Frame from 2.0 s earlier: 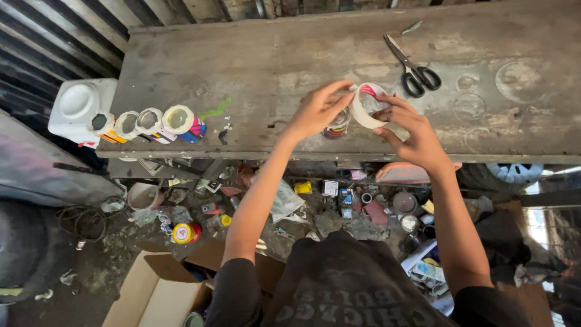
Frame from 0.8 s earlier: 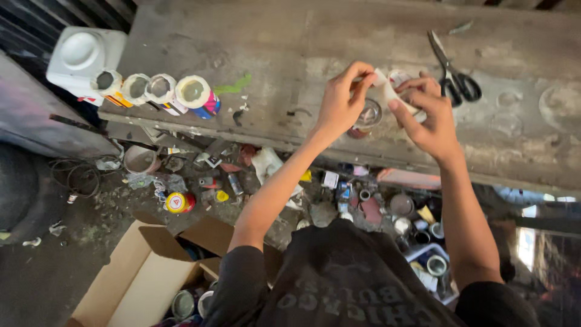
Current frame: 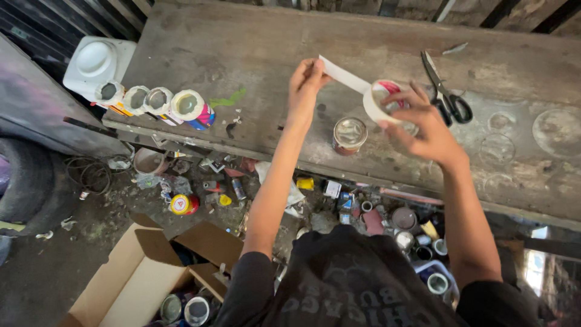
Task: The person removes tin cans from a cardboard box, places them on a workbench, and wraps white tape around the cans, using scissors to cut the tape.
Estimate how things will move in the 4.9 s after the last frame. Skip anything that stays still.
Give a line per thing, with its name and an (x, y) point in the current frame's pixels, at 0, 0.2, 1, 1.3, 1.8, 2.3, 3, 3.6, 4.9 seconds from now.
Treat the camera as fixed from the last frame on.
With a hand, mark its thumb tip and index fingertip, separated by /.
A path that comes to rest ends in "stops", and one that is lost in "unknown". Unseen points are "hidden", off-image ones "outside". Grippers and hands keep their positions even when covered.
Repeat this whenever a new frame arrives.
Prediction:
roll of white tape: (385, 102) (394, 105) (393, 115) (390, 112) (384, 105) stops
left hand: (322, 67)/(328, 67) (327, 74)/(333, 72) (324, 110)/(324, 108) (323, 107)/(323, 103) (316, 107)/(317, 102) (316, 108)/(316, 104) (323, 128)/(323, 124) (320, 124)/(318, 125) (349, 142)/(333, 124)
right hand: (386, 130)/(385, 127) (382, 120)/(392, 109) (386, 129)/(394, 121) (384, 125)/(391, 117) (373, 118)/(378, 113) (374, 119)/(377, 112) (372, 119)/(376, 112) (372, 119)/(376, 115) (371, 119)/(377, 118)

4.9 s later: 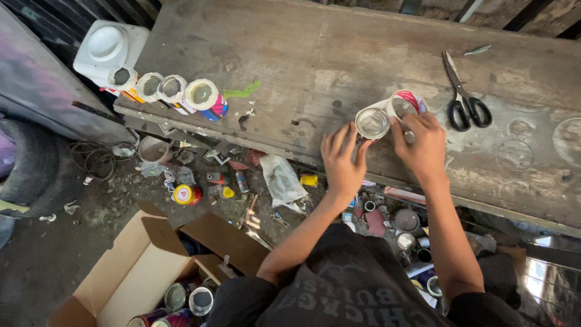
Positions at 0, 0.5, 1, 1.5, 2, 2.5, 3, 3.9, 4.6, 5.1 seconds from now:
roll of white tape: (408, 108) (411, 117) (395, 149) (402, 148) (385, 150) (392, 147) (372, 143) (356, 125) (351, 129) (355, 128)
small red tin can: (371, 125) (373, 119) (373, 118) (377, 117) (378, 110) (375, 112) (372, 104) (378, 97) (378, 103) (378, 103)
left hand: (369, 143)/(354, 124) (373, 137)/(352, 114) (372, 136)/(353, 114) (381, 140)/(363, 85) (388, 126)/(361, 90) (373, 137)/(360, 89) (374, 127)/(355, 82) (377, 119)/(362, 94) (346, 126)/(349, 123) (347, 122)/(351, 122)
right hand: (394, 121)/(400, 120) (401, 128)/(407, 127) (388, 167)/(392, 163) (398, 165)/(401, 164) (375, 169)/(382, 165) (380, 157)/(387, 153) (361, 160)/(364, 159) (344, 142)/(348, 138) (405, 133)/(408, 130) (472, 123)/(493, 115)

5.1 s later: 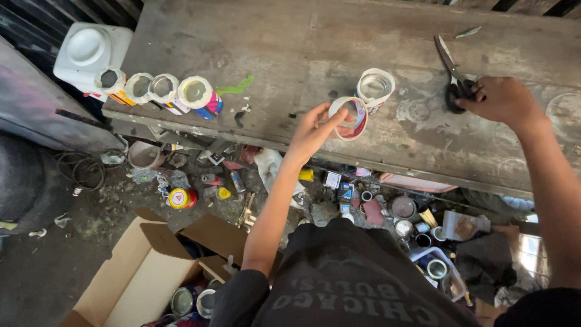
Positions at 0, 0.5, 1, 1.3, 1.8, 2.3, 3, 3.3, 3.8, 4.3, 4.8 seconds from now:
roll of white tape: (349, 118) (344, 119) (339, 119) (337, 118) (340, 119) (339, 120) (337, 122) (332, 128) (334, 146) (338, 156) (341, 156)
black-handled scissors: (457, 80) (493, 55) (416, 71) (393, 76) (387, 81) (383, 84) (380, 91) (379, 96) (370, 99) (367, 87) (365, 88)
left hand: (341, 112)/(344, 113) (337, 111)/(342, 110) (334, 111)/(336, 112) (334, 112)/(338, 111) (336, 114)/(337, 116) (336, 114)/(337, 118) (331, 116)/(337, 116) (324, 121)/(327, 125) (333, 132)/(337, 132) (345, 146)/(335, 103) (360, 136)/(335, 103)
right hand: (459, 106)/(478, 96) (484, 86)/(489, 51) (446, 83)/(437, 39) (430, 87)/(417, 53) (422, 85)/(421, 58) (413, 91)/(409, 66) (410, 106)/(404, 76) (412, 121)/(408, 77) (400, 116)/(387, 69) (386, 117)/(388, 66) (381, 110)/(401, 80)

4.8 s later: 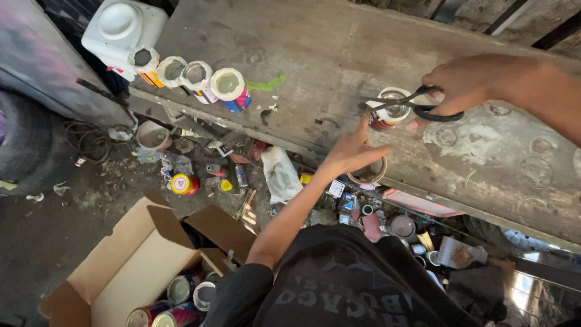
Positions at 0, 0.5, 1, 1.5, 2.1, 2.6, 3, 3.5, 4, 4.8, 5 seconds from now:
roll of white tape: (367, 166) (363, 150) (367, 145) (367, 144) (368, 135) (364, 140) (353, 139) (333, 114) stops
black-handled scissors: (406, 102) (407, 98) (402, 65) (478, 100) (483, 102) stops
small red tin can: (389, 108) (389, 108) (389, 108) (389, 108) (426, 114) (420, 119) (420, 121) (424, 120) (422, 118) (419, 124) (416, 123)
left hand: (389, 149)/(367, 111) (369, 113)/(370, 109) (382, 108)/(377, 104) (380, 109)/(374, 104) (375, 107)/(376, 107) (377, 117)/(379, 116) (357, 111)/(356, 109) (392, 125)/(384, 94) (390, 128)/(395, 101) (392, 119)/(396, 98) (391, 115)/(393, 104)
right hand: (419, 126)/(443, 99) (416, 127)/(443, 95) (422, 92)/(433, 57) (483, 126)/(505, 98) (387, 135)/(406, 106) (398, 136)/(402, 109) (401, 136)/(403, 110) (397, 137)/(415, 101) (396, 133)/(411, 102) (420, 128)/(414, 112) (417, 124)/(414, 114)

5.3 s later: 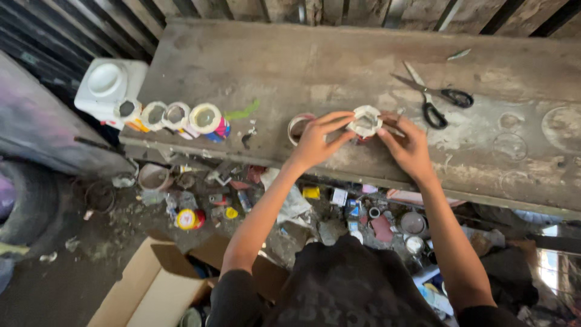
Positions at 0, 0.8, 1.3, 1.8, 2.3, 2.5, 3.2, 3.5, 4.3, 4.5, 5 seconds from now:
left hand: (352, 131)/(353, 117) (350, 140)/(358, 129) (356, 133)/(358, 124) (355, 134)/(350, 123) (350, 123)/(355, 118) (349, 123)/(354, 116) (350, 119)/(355, 112) (353, 118)/(354, 113) (357, 120)/(354, 113) (345, 132)/(353, 125) (342, 132)/(356, 127)
right hand: (382, 128)/(382, 116) (370, 140)/(368, 128) (372, 136)/(370, 123) (371, 138)/(370, 128) (371, 140)/(370, 130) (361, 139)/(373, 128) (355, 127)/(359, 126) (382, 109)/(386, 106) (379, 133)/(384, 117) (378, 140)/(375, 126) (371, 142)/(370, 131)

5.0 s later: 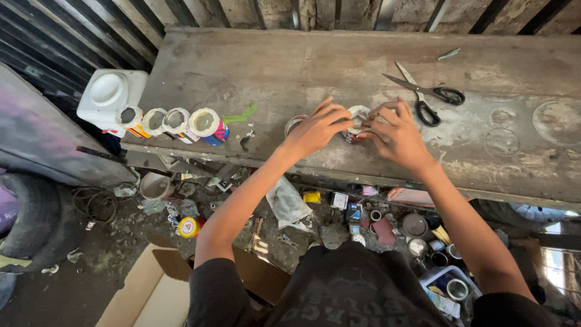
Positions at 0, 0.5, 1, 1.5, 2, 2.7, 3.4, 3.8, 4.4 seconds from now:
roll of white tape: (295, 126) (295, 126) (295, 126) (295, 126) (291, 128) (499, 144) (549, 176) hidden hidden
small red tin can: (357, 124) (356, 122) (318, 119) (228, 133) (227, 132) (240, 124) (305, 94) hidden hidden
tall cream tin can: hidden hidden hidden outside outside outside outside outside (191, 300)
left hand: (337, 130)/(350, 125) (345, 130)/(354, 126) (313, 134)/(301, 111) (234, 148)/(218, 138) (245, 140)/(214, 134) (249, 140)/(227, 134) (316, 194)/(302, 177) (246, 301)/(233, 292) (214, 292)/(181, 282)
right hand: (365, 139)/(364, 128) (355, 142)/(365, 119) (313, 139)/(323, 116) (239, 145)/(242, 120) (288, 155)/(286, 142) (502, 169)/(499, 161) (545, 202)/(547, 191) (351, 220)/(348, 213) (215, 302)/(183, 286)

